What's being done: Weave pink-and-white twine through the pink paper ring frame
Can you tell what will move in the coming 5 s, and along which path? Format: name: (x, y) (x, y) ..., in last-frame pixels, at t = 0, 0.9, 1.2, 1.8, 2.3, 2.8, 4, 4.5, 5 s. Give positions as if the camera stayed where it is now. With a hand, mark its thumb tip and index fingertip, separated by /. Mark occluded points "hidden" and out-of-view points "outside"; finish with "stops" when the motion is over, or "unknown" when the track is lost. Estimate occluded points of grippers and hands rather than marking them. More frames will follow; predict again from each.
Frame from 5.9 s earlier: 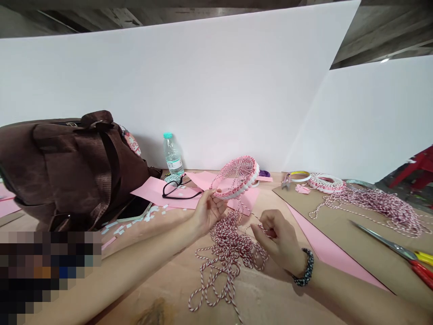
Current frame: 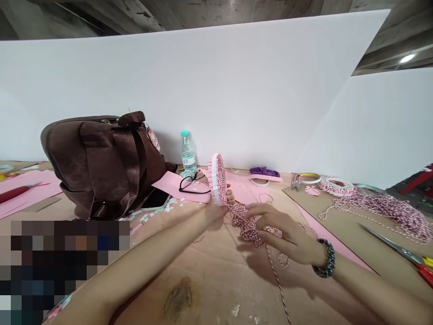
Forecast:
pink paper ring frame with woven web: (217, 180) (218, 179) (217, 179) (218, 180) (218, 180) (235, 181) (274, 193) (282, 196) (279, 196)
pink-and-white twine bundle: (250, 226) (257, 227) (255, 228) (257, 228) (258, 228) (262, 232) hidden hidden hidden
right hand: (260, 233)/(257, 240) (279, 247)/(279, 252) (285, 253)/(292, 271) (281, 267)/(277, 252) (291, 272)/(291, 285) (281, 220)/(284, 211) unknown

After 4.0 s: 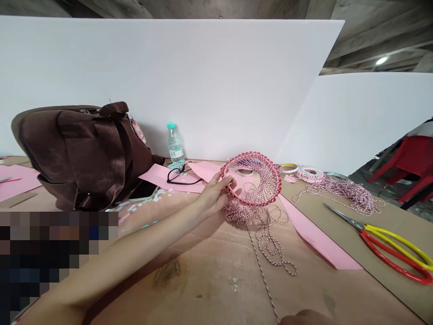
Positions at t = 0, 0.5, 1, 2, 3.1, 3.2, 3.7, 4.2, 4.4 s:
pink paper ring frame with woven web: (251, 180) (256, 181) (254, 181) (251, 192) (253, 196) (252, 196) (250, 193) (254, 193) (257, 193)
pink-and-white twine bundle: hidden hidden hidden (267, 237) (270, 239) (270, 239) (267, 232) (263, 230) (261, 230)
left hand: (232, 178)/(228, 172) (234, 177)/(230, 170) (231, 177)/(228, 170) (228, 180)/(230, 174) (232, 183)/(235, 176) (232, 183)/(234, 176) (232, 182)/(231, 177) (232, 183)/(237, 182) (239, 189)/(240, 187)

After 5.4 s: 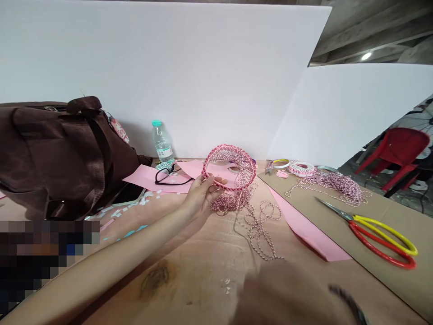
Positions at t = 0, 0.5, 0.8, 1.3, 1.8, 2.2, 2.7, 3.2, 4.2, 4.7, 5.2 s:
pink paper ring frame with woven web: (229, 169) (237, 169) (237, 169) (242, 175) (239, 177) (239, 178) (239, 179) (238, 175) (226, 170) (233, 175) (235, 179)
pink-and-white twine bundle: (243, 214) (238, 207) (238, 207) (244, 212) (246, 212) (246, 212) (246, 212) (240, 208) hidden hidden (241, 210)
left hand: (217, 176)/(213, 178) (223, 180)/(217, 180) (222, 179)/(218, 180) (225, 182)/(223, 185) (221, 183)/(223, 184) (222, 184)/(222, 185) (224, 184)/(224, 186) (219, 181)/(220, 182) (208, 174)/(212, 172) (212, 183)/(216, 183) (210, 187)/(215, 184)

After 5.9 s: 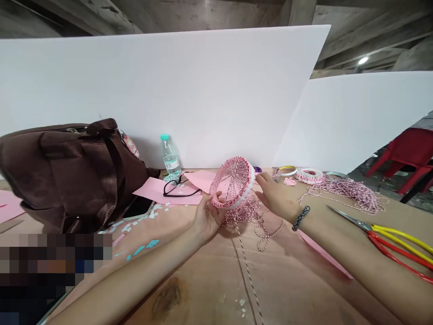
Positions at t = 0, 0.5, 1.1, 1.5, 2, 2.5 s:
pink paper ring frame with woven web: (233, 183) (234, 184) (238, 189) (242, 192) stops
pink-and-white twine bundle: (246, 216) (243, 214) (233, 219) (238, 220) (239, 221) (245, 221)
left hand: (214, 196)/(219, 192) (215, 196)/(219, 193) (217, 197)/(219, 196) (221, 200)/(224, 198) stops
right hand: (258, 186)/(253, 182) (257, 222)/(259, 227) (236, 223)/(236, 221) (249, 228)/(242, 230) (254, 257)/(246, 266) (248, 229)/(255, 235)

